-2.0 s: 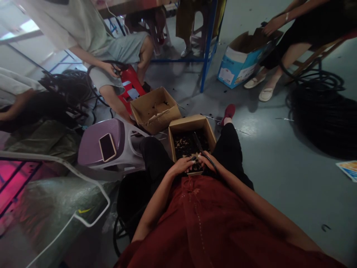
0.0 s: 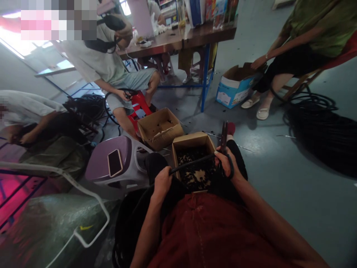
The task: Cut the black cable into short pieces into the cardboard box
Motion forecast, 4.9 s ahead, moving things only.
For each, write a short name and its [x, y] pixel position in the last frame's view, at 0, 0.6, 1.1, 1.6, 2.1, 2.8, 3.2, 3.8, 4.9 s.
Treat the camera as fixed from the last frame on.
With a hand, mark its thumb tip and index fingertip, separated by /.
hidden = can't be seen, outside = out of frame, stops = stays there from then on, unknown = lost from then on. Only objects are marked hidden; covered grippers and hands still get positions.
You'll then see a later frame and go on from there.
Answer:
black cable: [191, 163] [198, 169] [189, 164] [188, 163] [191, 164] [193, 165] [194, 165] [194, 166] [191, 171]
black-handled scissors: [224, 147] [210, 158] [210, 159] [204, 174] [205, 174] [205, 177] [205, 176] [205, 178] [203, 180]
left hand: [171, 174]/[172, 171] [201, 173]/[203, 167] [189, 167]/[191, 164] [188, 166]/[189, 161] [191, 168]/[193, 164] [192, 168]/[195, 170] [191, 169]/[193, 168] [193, 171]/[193, 168] [191, 173]/[191, 172]
right hand: [215, 152]/[217, 150] [205, 165]/[205, 162] [205, 164]/[205, 162] [201, 181]/[201, 173] [202, 180]/[200, 174] [206, 182]/[205, 181] [203, 182]/[204, 179] [203, 181]/[202, 179] [204, 185]/[205, 185]

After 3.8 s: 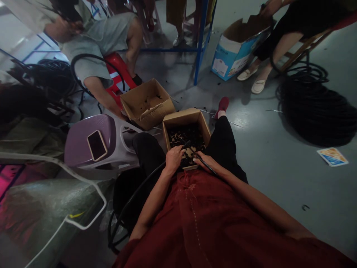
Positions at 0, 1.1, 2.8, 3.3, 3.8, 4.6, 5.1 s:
black cable: [186, 145] [182, 150] [168, 168] [167, 167] [192, 152] [193, 153] [183, 144]
black-handled scissors: [196, 156] [194, 157] [202, 145] [202, 145] [203, 146] [205, 141] [203, 149]
right hand: [194, 160]/[194, 158] [195, 162]/[196, 162] [195, 153]/[197, 149] [195, 153]/[197, 150] [196, 152]/[198, 149] [199, 145]/[200, 141] [199, 155]/[200, 150]

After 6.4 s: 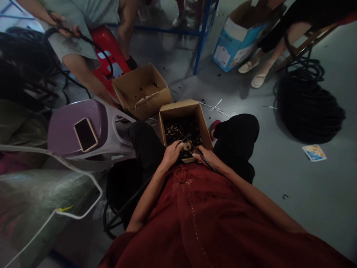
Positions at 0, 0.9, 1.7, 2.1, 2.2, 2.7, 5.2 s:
left hand: [182, 144]/[184, 142] [180, 144]/[181, 143] [182, 145]/[182, 149] stops

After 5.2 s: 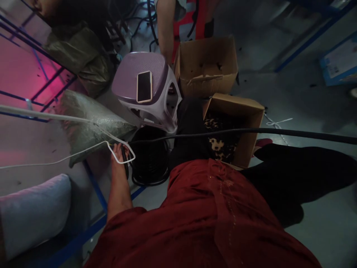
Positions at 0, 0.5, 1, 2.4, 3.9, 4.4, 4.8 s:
black cable: hidden [192, 102] [181, 110] [180, 127] [239, 132] [241, 114] [243, 98]
black-handled scissors: hidden hidden hidden [210, 131] outside outside outside

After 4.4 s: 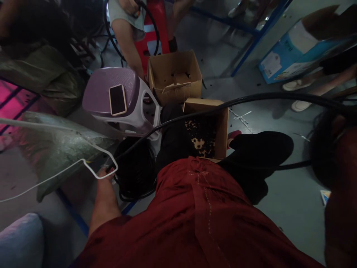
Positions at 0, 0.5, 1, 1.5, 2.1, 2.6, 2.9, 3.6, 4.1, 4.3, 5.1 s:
black cable: [203, 115] [201, 102] [195, 117] [184, 138] [190, 147] [183, 144] [198, 146] [204, 141] [215, 137] [218, 141] [205, 130]
black-handled scissors: [299, 110] [286, 108] [261, 115] [227, 121] [195, 135] [203, 130] [197, 135] [213, 132] [240, 133] [242, 136] [222, 147]

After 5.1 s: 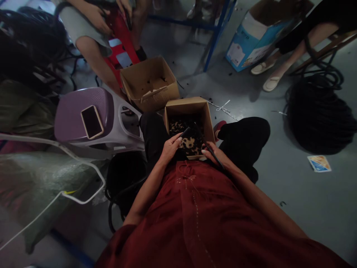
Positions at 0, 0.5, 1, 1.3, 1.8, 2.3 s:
left hand: [181, 139]/[183, 133] [183, 140]/[185, 135] [185, 141]/[186, 136] [185, 141]/[187, 137] [185, 139]/[184, 148] [184, 139]/[186, 143]

